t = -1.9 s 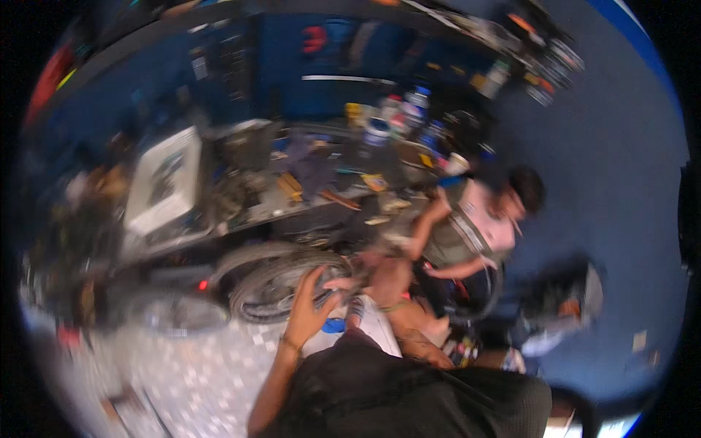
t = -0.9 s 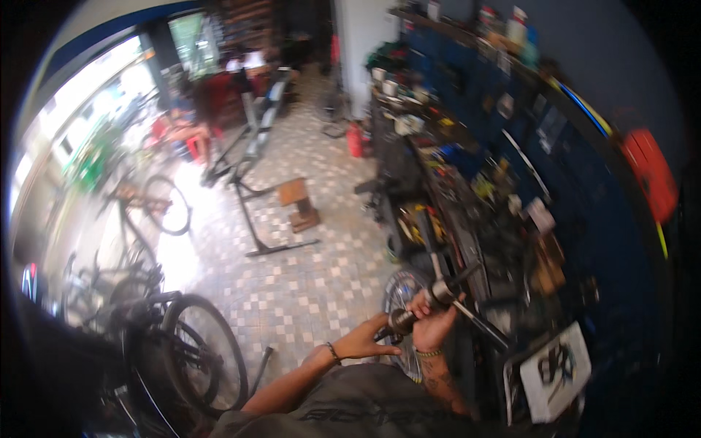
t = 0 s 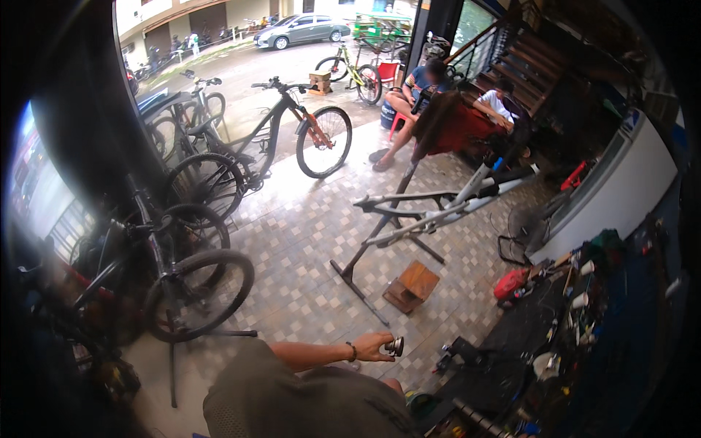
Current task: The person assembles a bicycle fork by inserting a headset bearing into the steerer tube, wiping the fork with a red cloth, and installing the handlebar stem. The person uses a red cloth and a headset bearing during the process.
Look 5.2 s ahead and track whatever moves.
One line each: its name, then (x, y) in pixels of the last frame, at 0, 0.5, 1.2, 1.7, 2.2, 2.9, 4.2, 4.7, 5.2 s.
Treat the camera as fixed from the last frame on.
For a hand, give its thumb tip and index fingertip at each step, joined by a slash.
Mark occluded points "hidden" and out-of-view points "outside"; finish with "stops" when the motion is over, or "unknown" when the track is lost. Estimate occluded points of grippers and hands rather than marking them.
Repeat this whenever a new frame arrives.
headset press with long threaded rod and black handles: (497, 437) (538, 375) (534, 377) (555, 321) (595, 281) (616, 256) (622, 262) (578, 306) (601, 250)
stepped metal press adapter: (394, 347) (458, 302) (572, 280) stops
stepped metal press adapter: hidden hidden (523, 359) (542, 313) (569, 285) (566, 272) (567, 292) (573, 285) (573, 285)
left hand: (393, 360)/(389, 347) (462, 314)/(452, 305) (567, 284)/(572, 274) (573, 289)/(578, 281) (553, 284)/(549, 292) (575, 270)/(580, 285) (566, 291)/(570, 292) (575, 279)/(577, 280) (576, 257)/(571, 261)
right hand: (523, 399)/(522, 373) (557, 396)/(545, 380) (537, 392)/(535, 372) (565, 327)/(554, 318) (605, 284)/(590, 281) (623, 269)/(620, 249) (631, 261)/(621, 259) (587, 316)/(579, 306) (613, 266)/(631, 258)

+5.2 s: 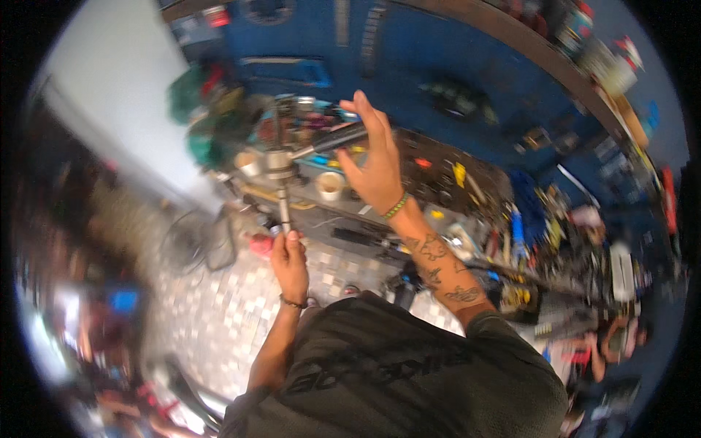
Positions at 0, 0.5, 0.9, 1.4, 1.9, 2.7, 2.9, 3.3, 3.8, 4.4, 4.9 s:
headset press with long threaded rod and black handles: (280, 175) (151, 257) (129, 282) (180, 271) (175, 273) (185, 254) (134, 265) (96, 303) (96, 288) (115, 254) (180, 276)
left hand: (291, 232)/(300, 240) (193, 291)/(213, 292) (174, 316)/(195, 310) (205, 308)/(225, 315) (210, 305)/(231, 312) (221, 299)/(241, 309) (184, 317)/(209, 319) (144, 340)/(169, 340) (145, 333)/(170, 335) (177, 330)/(197, 335) (223, 343)/(240, 352)
right hand: (343, 145)/(355, 90) (279, 278)/(276, 281) (256, 259)/(247, 257) (340, 230)/(330, 225) (304, 228)/(294, 224) (148, 228)/(142, 223) (138, 182)/(128, 181) (253, 298)/(243, 299) (234, 297)/(225, 292) (208, 117)/(171, 138) (261, 130)/(215, 145)

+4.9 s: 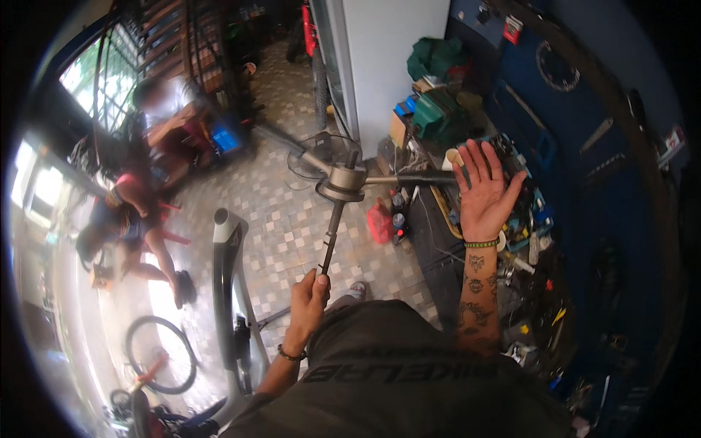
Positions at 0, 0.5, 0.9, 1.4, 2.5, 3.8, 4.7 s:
headset press with long threaded rod and black handles: (343, 192) (368, 201) (345, 187) (366, 199) (392, 199) (423, 218) (527, 388)
left hand: (324, 274)/(325, 292) (329, 268)/(331, 285) (319, 258)/(320, 276) (337, 266)/(332, 281) (349, 270)/(341, 281) (370, 277)/(358, 279) (469, 364)/(488, 349)
right hand: (525, 175)/(483, 144) (435, 199)/(438, 179) (408, 293)/(399, 288) (431, 276)/(430, 267) (509, 253)/(517, 233) (446, 278)/(460, 247) (541, 396)/(532, 392)

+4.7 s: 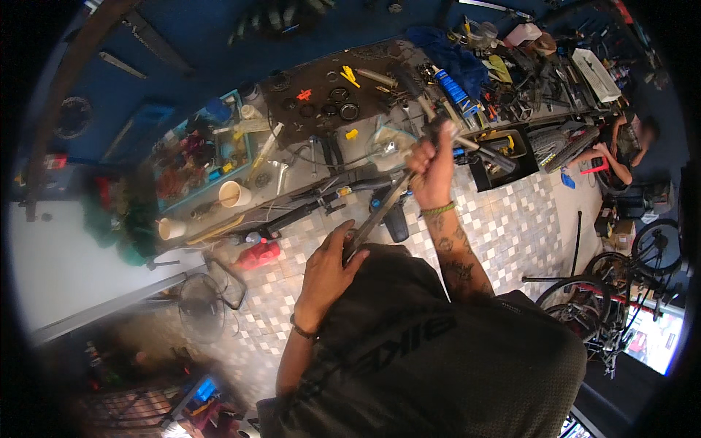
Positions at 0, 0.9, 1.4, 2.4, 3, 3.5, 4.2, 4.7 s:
headset press with long threaded rod and black handles: (427, 151) (424, 87) (417, 88) hidden hidden hidden hidden hidden
black headset bearing cup ring: hidden hidden hidden (225, 331) (252, 372) (256, 361) (271, 374) (274, 365)
left hand: (363, 252)/(348, 223) (287, 344)/(291, 340) (296, 333)/(301, 330) outside outside outside outside outside
right hand: (447, 126)/(436, 142) (425, 51)/(429, 59) (416, 63)/(415, 67) (225, 338)/(216, 333) (252, 380)/(251, 381) (255, 365)/(256, 369) (271, 377)/(271, 381) (276, 370)/(277, 372)

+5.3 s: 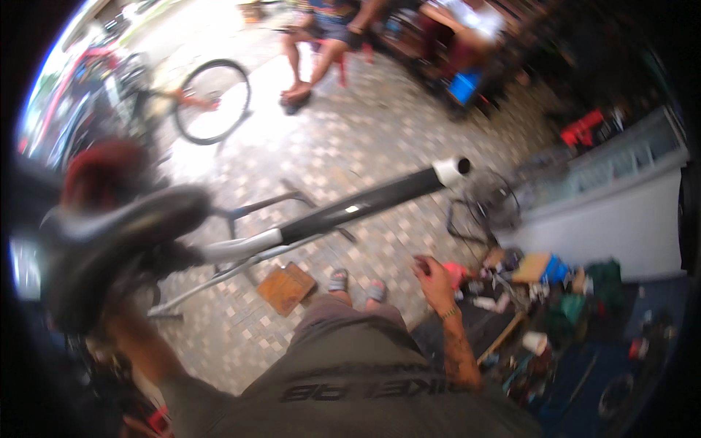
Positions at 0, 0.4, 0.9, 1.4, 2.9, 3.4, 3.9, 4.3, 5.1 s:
black headset bearing cup ring: (422, 266) (417, 264) (424, 319) (443, 401) (499, 423) (417, 390) outside outside outside
left hand: (119, 193)/(123, 196) (124, 182)/(128, 187) (171, 330)/(200, 333) (409, 342)/(416, 347) (283, 262)/(284, 262) (300, 261)/(302, 258) (339, 261)/(338, 260) (329, 252)/(326, 250) (340, 260)/(335, 257)
right hand: (417, 268)/(417, 258) (413, 266)/(415, 255) (420, 323)/(424, 315) (440, 401)/(445, 397) (490, 425)/(507, 425) (411, 390)/(425, 385) outside outside outside

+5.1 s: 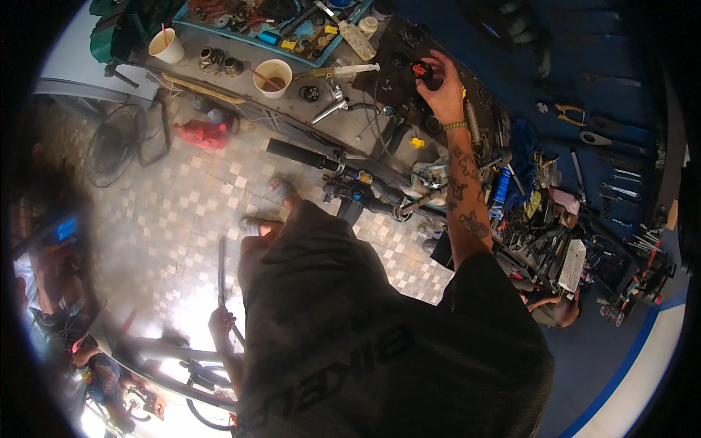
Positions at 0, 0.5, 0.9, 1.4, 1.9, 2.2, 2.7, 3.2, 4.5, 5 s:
black headset bearing cup ring: (422, 70) (422, 80) (406, 82) (404, 80) (334, 161) (265, 256) (232, 244) (198, 261) (212, 268) (214, 266)
left hand: (220, 307)/(223, 306) (221, 308)/(225, 308) (220, 305)/(224, 305) (223, 305)/(227, 303) (214, 276)/(223, 272) (237, 249)/(254, 234) (221, 254)/(222, 221) (187, 264)/(188, 242) (198, 284)/(205, 246) (199, 282)/(207, 243)
right hand: (419, 81)/(431, 53) (412, 83)/(420, 62) (400, 88)/(402, 74) (398, 89)/(403, 68) (364, 138)/(362, 108) (269, 271)/(244, 242) (321, 172)/(325, 166) (407, 82)/(414, 81) (408, 39)/(428, 33) (426, 40)/(434, 43)

